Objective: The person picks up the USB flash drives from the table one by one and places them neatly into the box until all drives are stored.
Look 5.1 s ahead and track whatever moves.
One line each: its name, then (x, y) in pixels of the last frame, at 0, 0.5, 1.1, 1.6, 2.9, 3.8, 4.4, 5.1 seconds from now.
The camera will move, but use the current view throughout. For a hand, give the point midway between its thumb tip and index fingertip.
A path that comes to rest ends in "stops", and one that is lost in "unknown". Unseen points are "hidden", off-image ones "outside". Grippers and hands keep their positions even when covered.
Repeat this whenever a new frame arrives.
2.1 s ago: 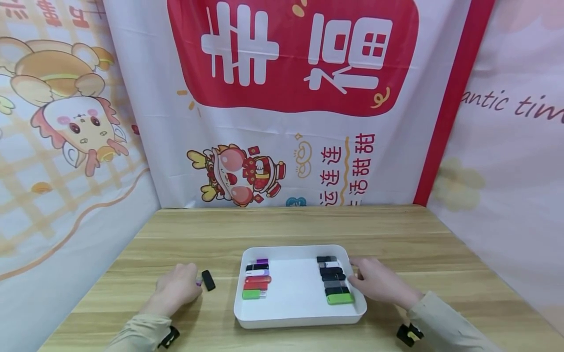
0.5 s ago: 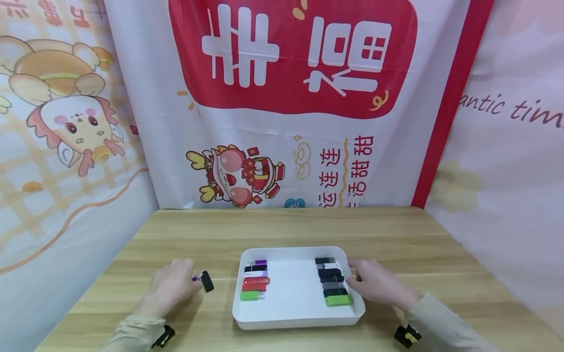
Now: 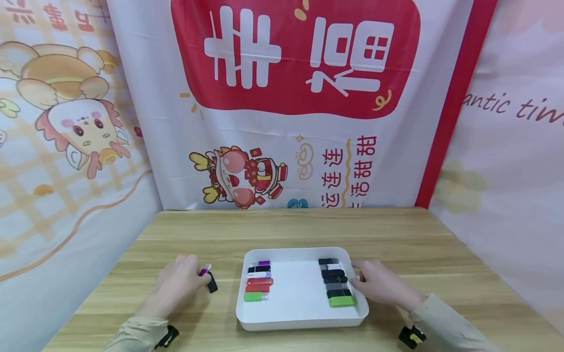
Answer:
purple USB flash drive: (204, 271) (217, 261) (238, 260) (259, 278) (256, 300) stops
left hand: (198, 279) (212, 268) (232, 265) (251, 282) (242, 298) (247, 299) (245, 274) (215, 270)

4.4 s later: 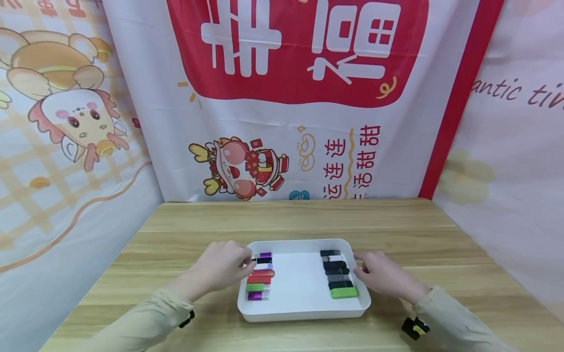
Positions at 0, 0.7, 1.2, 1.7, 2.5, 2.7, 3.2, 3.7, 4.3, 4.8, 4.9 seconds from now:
left hand: (246, 267) (215, 264) (204, 269) (208, 269) (212, 271) (211, 273) (208, 273) stops

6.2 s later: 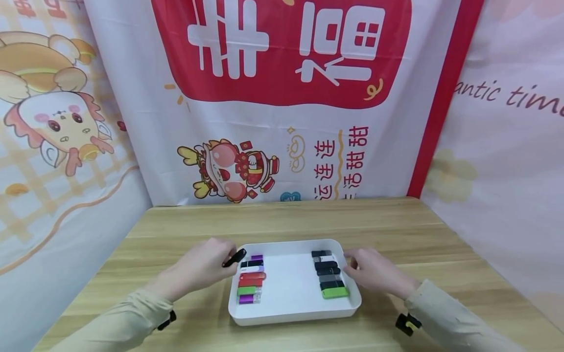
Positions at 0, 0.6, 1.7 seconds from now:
black USB flash drive: (234, 258) (255, 285) hidden
left hand: (231, 263) (249, 286) unknown

